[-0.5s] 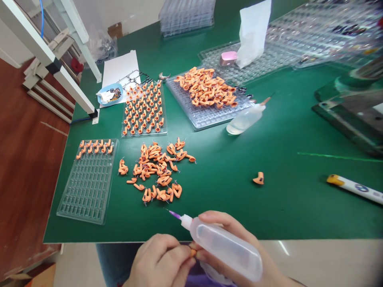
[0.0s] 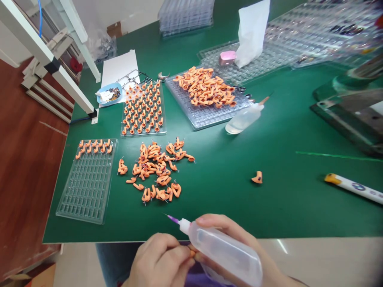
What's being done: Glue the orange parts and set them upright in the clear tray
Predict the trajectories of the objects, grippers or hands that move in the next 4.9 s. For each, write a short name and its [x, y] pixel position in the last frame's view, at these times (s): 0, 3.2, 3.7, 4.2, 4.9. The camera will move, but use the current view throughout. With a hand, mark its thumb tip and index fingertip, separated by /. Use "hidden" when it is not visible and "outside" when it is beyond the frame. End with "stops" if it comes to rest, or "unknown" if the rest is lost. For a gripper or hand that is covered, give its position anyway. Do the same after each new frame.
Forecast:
glue bottle with purple nozzle: [224, 252] hidden hidden hidden [204, 247]
orange plastic part: [193, 253] [89, 155] stops
orange plastic part: hidden [130, 196] [134, 208] [132, 209] [173, 238]
left hand: [185, 258]/[191, 253] [125, 197]/[128, 199] [129, 209]/[134, 206] [128, 211]/[135, 212] [169, 240]/[173, 235]

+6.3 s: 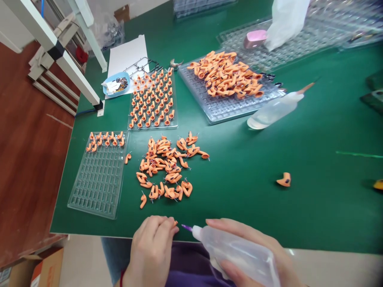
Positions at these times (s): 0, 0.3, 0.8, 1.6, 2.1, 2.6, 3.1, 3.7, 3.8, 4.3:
glue bottle with purple nozzle: [238, 256] [238, 257] [238, 256] [225, 246] [236, 244] [236, 244] [235, 246] [227, 244] [225, 243] [223, 244]
crumpled white wipe: [217, 265] [217, 266] [217, 266] [216, 271] [221, 272] [222, 275] [224, 278] [226, 285] [226, 286] outside
orange plastic part: [175, 223] [175, 223] [175, 223] [191, 245] [196, 248] [198, 249] [199, 251] [206, 269] [208, 272] [208, 276]
left hand: [173, 227]/[176, 222] [173, 227]/[176, 222] [173, 227]/[176, 222] [200, 249]/[193, 250] [198, 252]/[195, 250] [198, 252]/[197, 250] [198, 253]/[196, 252] [205, 264]/[204, 265] [208, 268]/[207, 270] [208, 272]/[208, 273]
right hand: [220, 249]/[209, 225] [221, 252]/[209, 226] [218, 253]/[209, 225] [203, 246]/[205, 221] [210, 243]/[209, 216] [211, 245]/[209, 215] [208, 249]/[207, 218] [211, 270]/[201, 218] [210, 272]/[200, 217] [209, 276]/[201, 219]

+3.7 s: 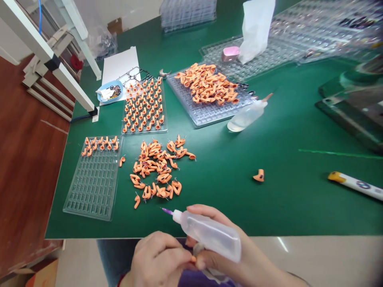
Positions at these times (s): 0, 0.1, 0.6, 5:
glue bottle with purple nozzle: [211, 235] [209, 235] [208, 236] [224, 233]
crumpled white wipe: [209, 271] [210, 272] [212, 276] [201, 245]
orange plastic part: [193, 259] [195, 262] [195, 267] [93, 152]
orange plastic part: [121, 161] [121, 161] [121, 161] [158, 210]
left hand: [192, 255]/[192, 257] [195, 258]/[195, 261] [195, 262]/[195, 264] [158, 213]/[155, 213]
right hand: [196, 258]/[189, 215] [195, 260]/[189, 213] [196, 266]/[190, 216] [215, 236]/[201, 205]

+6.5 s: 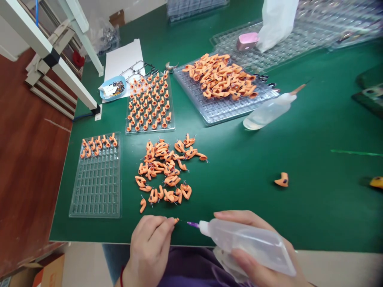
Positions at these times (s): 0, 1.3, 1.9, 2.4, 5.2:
glue bottle with purple nozzle: [250, 245] [235, 246] [239, 252] [237, 255] hidden
crumpled white wipe: [229, 264] [220, 274] [224, 280] outside hidden
orange plastic part: [175, 221] [199, 249] [200, 254] [202, 261] [103, 152]
left hand: [167, 226]/[176, 221] [187, 249]/[198, 250] [188, 254]/[198, 252] [187, 261]/[198, 257] [138, 172]/[138, 175]
right hand: [231, 242]/[215, 219] [209, 245]/[206, 217] [209, 250]/[209, 223] [206, 257]/[206, 227] unknown

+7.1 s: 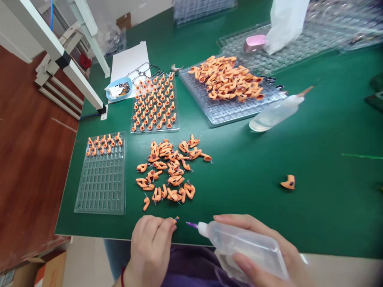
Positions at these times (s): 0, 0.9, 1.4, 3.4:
glue bottle with purple nozzle: [245, 248] [235, 234] [236, 236] [242, 252]
crumpled white wipe: [229, 265] [219, 249] [223, 260] [220, 269]
orange plastic part: [175, 220] [181, 228] [203, 241] [200, 236]
left hand: [169, 226]/[175, 222] [177, 228]/[180, 230] [195, 240]/[199, 241] [191, 235]/[196, 234]
right hand: [227, 244]/[215, 223] [218, 242]/[213, 209] [216, 235]/[211, 211] [220, 246]/[228, 220]

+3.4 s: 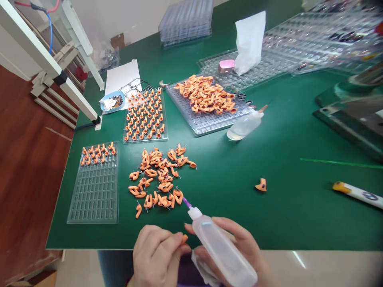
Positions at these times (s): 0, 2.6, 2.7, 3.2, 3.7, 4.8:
glue bottle with purple nozzle: [223, 252] hidden [228, 253] [226, 253] [218, 250] [231, 260]
crumpled white wipe: [205, 270] hidden [210, 269] [209, 267] [203, 262] [212, 273]
orange plastic part: [184, 238] [111, 158] stops
orange plastic part: hidden [167, 224] [168, 224] [168, 225] [192, 245] [170, 226]
left hand: [179, 240]/[184, 238] [160, 234]/[167, 226] [160, 233]/[166, 225] [160, 232]/[166, 225] [184, 244]/[191, 243] [164, 231]/[169, 227]

